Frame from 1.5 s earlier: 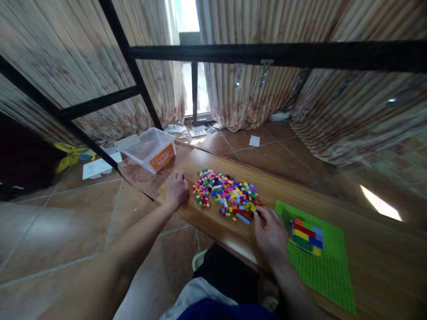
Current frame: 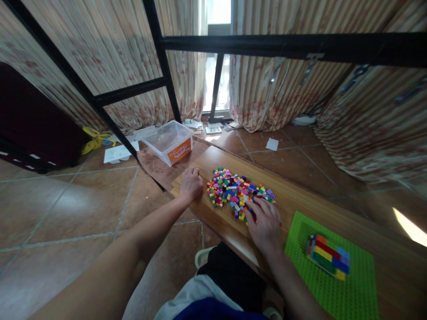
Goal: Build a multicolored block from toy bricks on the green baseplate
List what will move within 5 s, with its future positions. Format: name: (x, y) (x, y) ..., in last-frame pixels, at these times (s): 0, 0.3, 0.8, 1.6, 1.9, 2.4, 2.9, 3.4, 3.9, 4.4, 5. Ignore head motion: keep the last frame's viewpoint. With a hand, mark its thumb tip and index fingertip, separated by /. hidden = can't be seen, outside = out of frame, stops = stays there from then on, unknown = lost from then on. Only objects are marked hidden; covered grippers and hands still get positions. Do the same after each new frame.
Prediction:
small orange brick: hidden hidden hidden (260, 210) (269, 219) (275, 252) (284, 298) (329, 284) (330, 263) (325, 260) (322, 259)
small light blue brick: hidden hidden hidden (255, 209) (271, 224) (277, 277) (280, 271) (283, 264) hidden hidden hidden
left hand: (199, 176)/(201, 175) (199, 177)/(201, 174) (199, 177)/(201, 173) (199, 177)/(201, 174) (198, 174)/(200, 172) (272, 283)/(271, 277) (305, 316)/(288, 311) (292, 269)/(276, 263) (252, 209)/(252, 211) (268, 217)/(271, 214) (323, 266)/(334, 261)
right hand: (247, 209)/(246, 204) (251, 211)/(250, 207) (252, 217)/(250, 211) (258, 214)/(256, 207) (276, 227)/(270, 220) (282, 280)/(275, 268) outside/(282, 297) (345, 305)/(334, 287) (352, 277)/(341, 267) (336, 269)/(334, 260) (345, 275)/(335, 265)

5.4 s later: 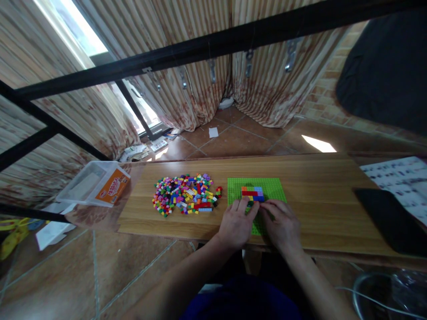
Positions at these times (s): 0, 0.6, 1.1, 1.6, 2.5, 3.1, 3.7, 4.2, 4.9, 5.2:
left hand: (252, 218)/(258, 204) (252, 217)/(257, 204) (224, 226)/(223, 207) (187, 219)/(182, 203) (188, 217)/(185, 205) (195, 217)/(194, 203) (197, 216)/(194, 203) (197, 216)/(194, 203) (196, 213)/(195, 203) (196, 213)/(194, 202)
right hand: (261, 208)/(259, 206) (262, 210)/(260, 206) (255, 227)/(255, 222) (201, 208)/(202, 203) (214, 214)/(215, 210) (215, 213)/(213, 209) (207, 176)/(207, 174) (204, 174)/(203, 173) (270, 209)/(270, 202) (265, 204)/(264, 195)

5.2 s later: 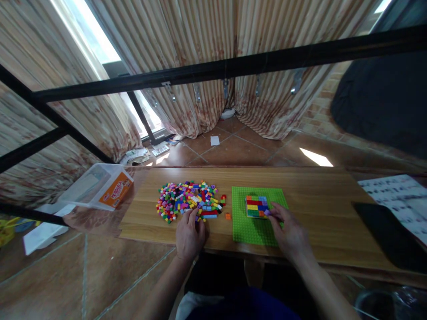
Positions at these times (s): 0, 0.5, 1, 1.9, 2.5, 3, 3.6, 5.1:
long light blue brick: (210, 216) (210, 216) (210, 216) (210, 216) (210, 216) (210, 216) (210, 216) (262, 201)
right hand: (270, 214)/(269, 205) (268, 217)/(269, 213) (269, 217)/(266, 211) (268, 218)/(269, 211) (266, 209)/(266, 205) (265, 208)/(267, 205) (221, 225)/(217, 221) (264, 206)/(262, 202)

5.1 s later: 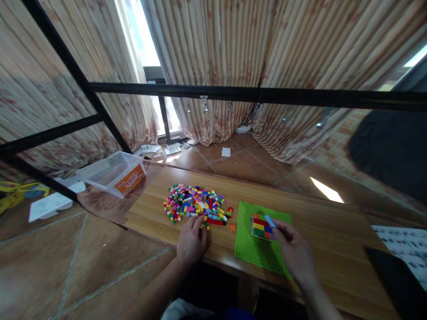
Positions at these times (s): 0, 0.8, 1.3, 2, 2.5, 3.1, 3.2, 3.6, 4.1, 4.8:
long light blue brick: (270, 221) (261, 213) (261, 215) stops
left hand: (203, 227)/(205, 217) (248, 209)/(252, 207) (258, 210)/(258, 219) (258, 213)/(261, 217) (258, 212)/(261, 214) (257, 213)/(261, 216) (257, 213)/(261, 216) (251, 208)/(255, 205) (188, 222)/(191, 217) (191, 228)/(195, 223)
right hand: (273, 227)/(270, 222) (270, 216)/(260, 214) (267, 215)/(259, 215) (268, 215)/(263, 216) (268, 215)/(262, 216) (267, 216)/(262, 217) (267, 216)/(263, 217) (286, 219)/(275, 218) (261, 241)/(257, 237) (214, 226)/(213, 225)

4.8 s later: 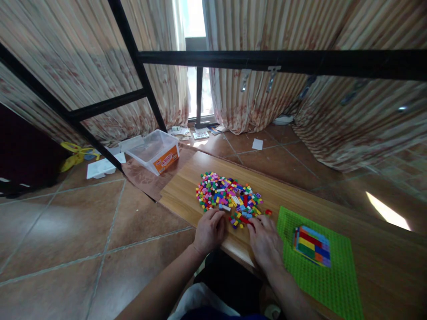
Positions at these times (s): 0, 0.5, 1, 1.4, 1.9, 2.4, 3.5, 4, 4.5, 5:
long red brick: (246, 221) (285, 245) (316, 233) (310, 232) (311, 232) stops
left hand: (223, 220)/(228, 215) (241, 229)/(247, 223) (294, 223)/(298, 220) (299, 222)/(302, 221) (303, 225)/(304, 224) (305, 226)/(307, 225) (297, 221)/(300, 219) (247, 241)/(253, 239) (236, 230)/(242, 227) (237, 232)/(243, 227)
right hand: (249, 224)/(246, 222) (292, 255)/(286, 249) (335, 241)/(321, 237) (327, 238)/(317, 235) (325, 238)/(317, 235) (323, 233)/(317, 229) (348, 245)/(333, 240) (276, 255)/(269, 246) (252, 206)/(248, 202) (242, 187)/(241, 185)

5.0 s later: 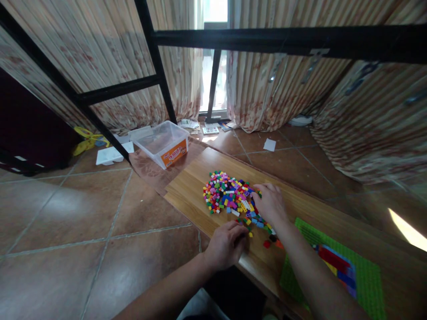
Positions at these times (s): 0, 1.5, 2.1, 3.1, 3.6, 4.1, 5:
small white brick: hidden (266, 222) (371, 303) (366, 275) (359, 264) (351, 263) (348, 261)
left hand: (245, 240)/(252, 236) (245, 238)/(251, 236) (270, 248)/(279, 245) (312, 248)/(319, 245) (343, 248)/(354, 251) (346, 256)/(361, 260) (341, 261)/(361, 255)
right hand: (254, 191)/(252, 188) (266, 229)/(264, 222) (368, 308)/(361, 291) (382, 284)/(362, 273) (370, 273)/(351, 264) (361, 270)/(348, 264) (355, 268)/(343, 257)

